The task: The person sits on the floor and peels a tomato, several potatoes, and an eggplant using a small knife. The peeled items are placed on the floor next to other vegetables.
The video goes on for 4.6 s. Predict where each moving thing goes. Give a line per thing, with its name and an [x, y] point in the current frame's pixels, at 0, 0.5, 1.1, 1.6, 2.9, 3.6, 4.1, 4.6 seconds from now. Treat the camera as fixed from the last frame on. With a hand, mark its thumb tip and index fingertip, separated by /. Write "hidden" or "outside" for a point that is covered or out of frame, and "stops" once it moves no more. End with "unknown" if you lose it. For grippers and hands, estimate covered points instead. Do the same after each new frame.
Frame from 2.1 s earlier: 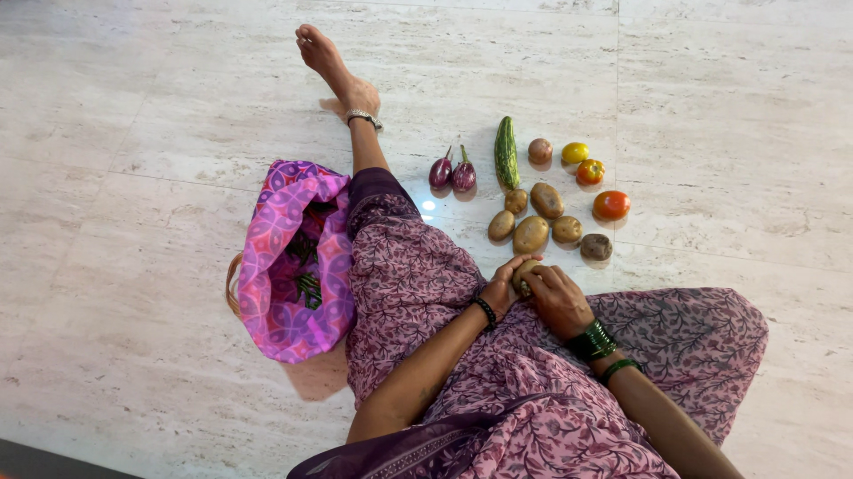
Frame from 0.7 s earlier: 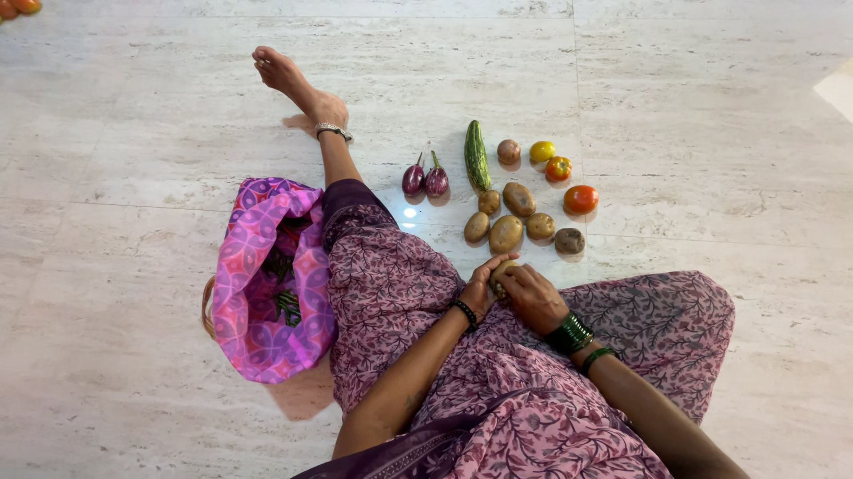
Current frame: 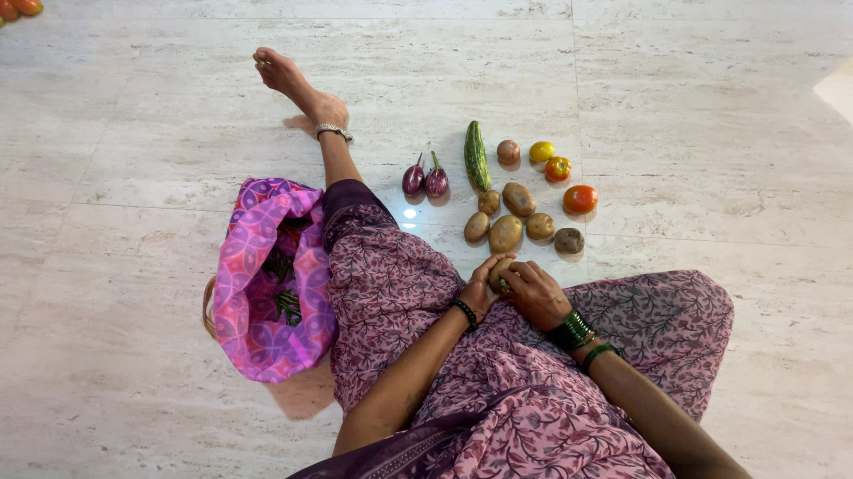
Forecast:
right hand: [508, 293]/[501, 271] [511, 291]/[500, 274] [507, 291]/[500, 270] [507, 296]/[499, 274] [501, 305]/[493, 283] [507, 301]/[495, 281] [508, 296]/[499, 274] [520, 279]/[509, 262]

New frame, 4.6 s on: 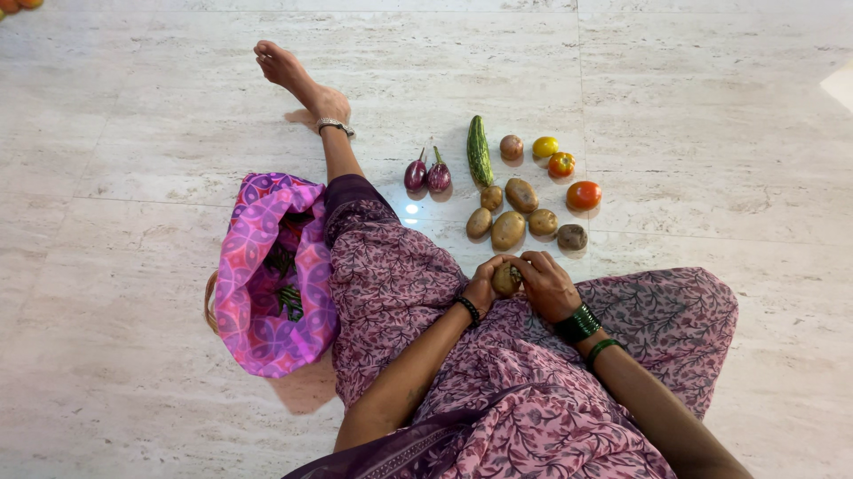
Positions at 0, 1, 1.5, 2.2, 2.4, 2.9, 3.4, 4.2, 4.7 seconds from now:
small wad of green striped cloth: [516, 275] [498, 290] [498, 291] [496, 293] [503, 284] [498, 288] [500, 287] [495, 294] [508, 278]
right hand: [522, 274]/[510, 256] [502, 298]/[493, 277] [503, 297]/[493, 278] [505, 295]/[493, 280] [509, 288]/[500, 270] [506, 294]/[495, 275] [505, 294]/[497, 276] [499, 298]/[491, 282] [511, 289]/[505, 264]

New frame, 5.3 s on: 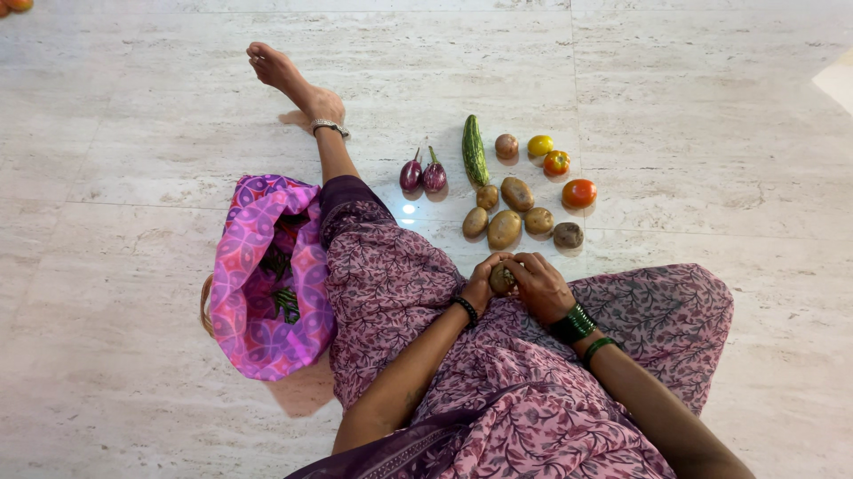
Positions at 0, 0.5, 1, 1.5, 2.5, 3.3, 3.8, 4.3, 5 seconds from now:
small wad of green striped cloth: [509, 274] [497, 283] [495, 288] [504, 279] [497, 284] [507, 275] [512, 271] [494, 286] [494, 286]
right hand: [517, 283]/[506, 262] [507, 288]/[496, 268] [499, 294]/[490, 273] [506, 287]/[500, 264] [505, 292]/[494, 272] [513, 280]/[503, 257] [519, 273]/[507, 255] [504, 294]/[495, 274] [504, 294]/[494, 276]

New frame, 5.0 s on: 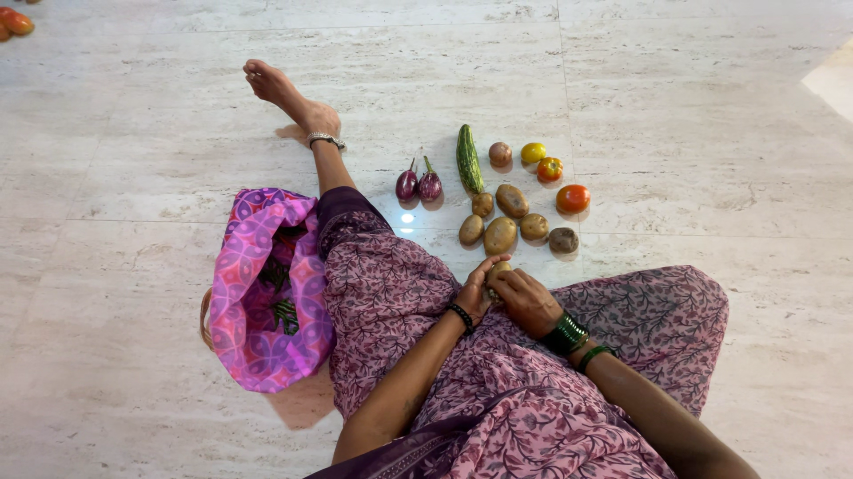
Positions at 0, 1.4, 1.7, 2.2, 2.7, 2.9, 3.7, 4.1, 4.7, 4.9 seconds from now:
small wad of green striped cloth: [492, 293] [507, 278] [490, 296] [501, 283] [509, 276] [499, 285] [494, 289] [506, 276] [501, 283] [508, 279]
right hand: [503, 300]/[491, 282] [512, 279]/[503, 262] [497, 305]/[489, 285] [504, 294]/[499, 269] [517, 281]/[505, 262] [504, 295]/[498, 274] [502, 298]/[493, 277] [511, 281]/[503, 263] [502, 292]/[498, 273] [513, 284]/[504, 265]

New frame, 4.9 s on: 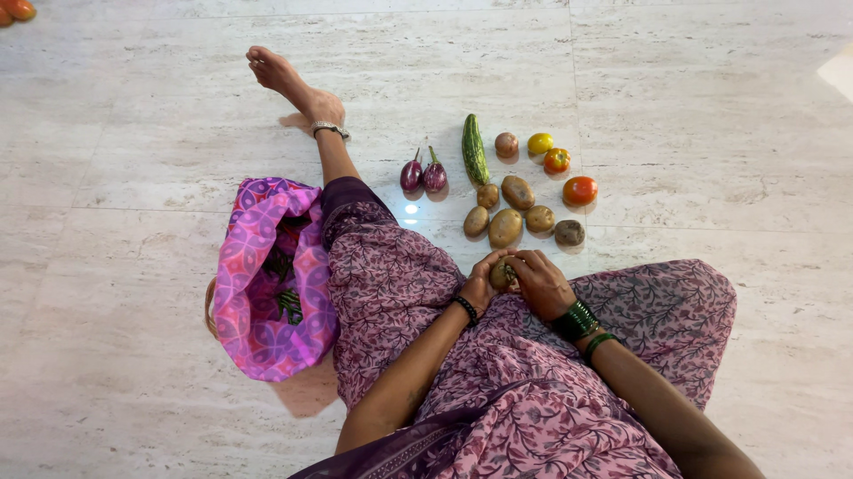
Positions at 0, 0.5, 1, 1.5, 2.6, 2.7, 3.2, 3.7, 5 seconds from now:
oval light brown potato: [501, 274] [500, 275] [499, 278] [499, 268] [499, 270] [498, 264] [498, 255] [498, 244] [505, 241]
small wad of green striped cloth: [512, 273] [511, 271] [507, 275] [494, 289] [504, 279] [500, 283] [509, 267] [507, 255] [534, 234]
left hand: [496, 256]/[514, 252] [499, 260]/[516, 254] [498, 263]/[514, 252] [490, 256]/[508, 247] [493, 253]/[509, 247] [491, 253]/[503, 243] [485, 241]/[500, 233] [485, 232]/[501, 223] [488, 230]/[506, 222]
right hand: [516, 277]/[508, 258] [518, 273]/[508, 255] [513, 283]/[505, 261] [499, 299]/[489, 279] [509, 290]/[501, 267] [504, 293]/[496, 273] [516, 269]/[506, 255] [515, 259]/[506, 245] [536, 238]/[529, 223]

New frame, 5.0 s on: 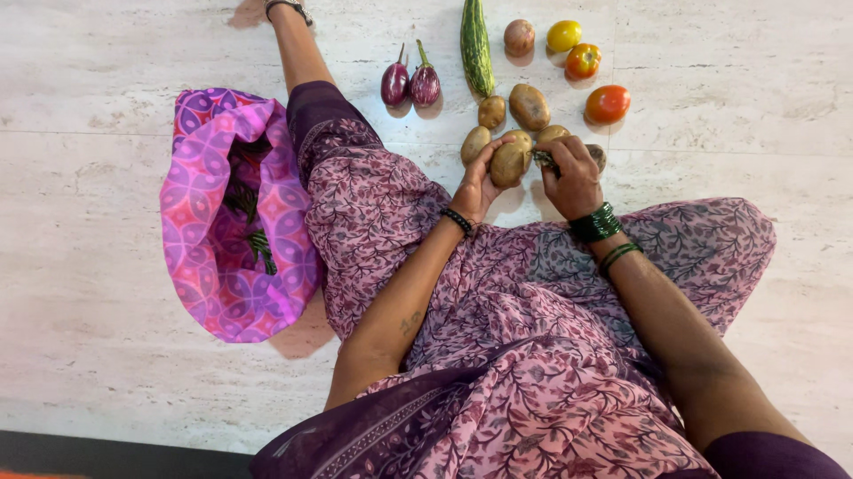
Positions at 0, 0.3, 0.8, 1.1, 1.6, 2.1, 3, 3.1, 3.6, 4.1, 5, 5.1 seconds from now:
oval light brown potato: [508, 164] [503, 174] [505, 199] [509, 205] [511, 204] [513, 199] [508, 196] [509, 195] [510, 196] [505, 193] stops
small wad of green striped cloth: [544, 158] [516, 197] [542, 207] [540, 207] [547, 205] [561, 181] [527, 204] [539, 191] [540, 192] [516, 218] [539, 203] [522, 216]
left hand: [488, 151]/[510, 140] [488, 159]/[506, 145] [497, 193]/[513, 174] [501, 196]/[522, 183] [503, 184]/[520, 173] [501, 184]/[521, 179] [500, 184]/[515, 173] stops
right hand: [546, 162]/[539, 144] [522, 197]/[510, 182] [536, 206]/[536, 196] [537, 204]/[530, 192] [543, 203]/[537, 191] [561, 185]/[558, 169] [535, 204]/[526, 190] [547, 196]/[537, 177] [548, 196]/[537, 178] [525, 217]/[516, 205] [543, 203]/[535, 190] [531, 217]/[521, 204]

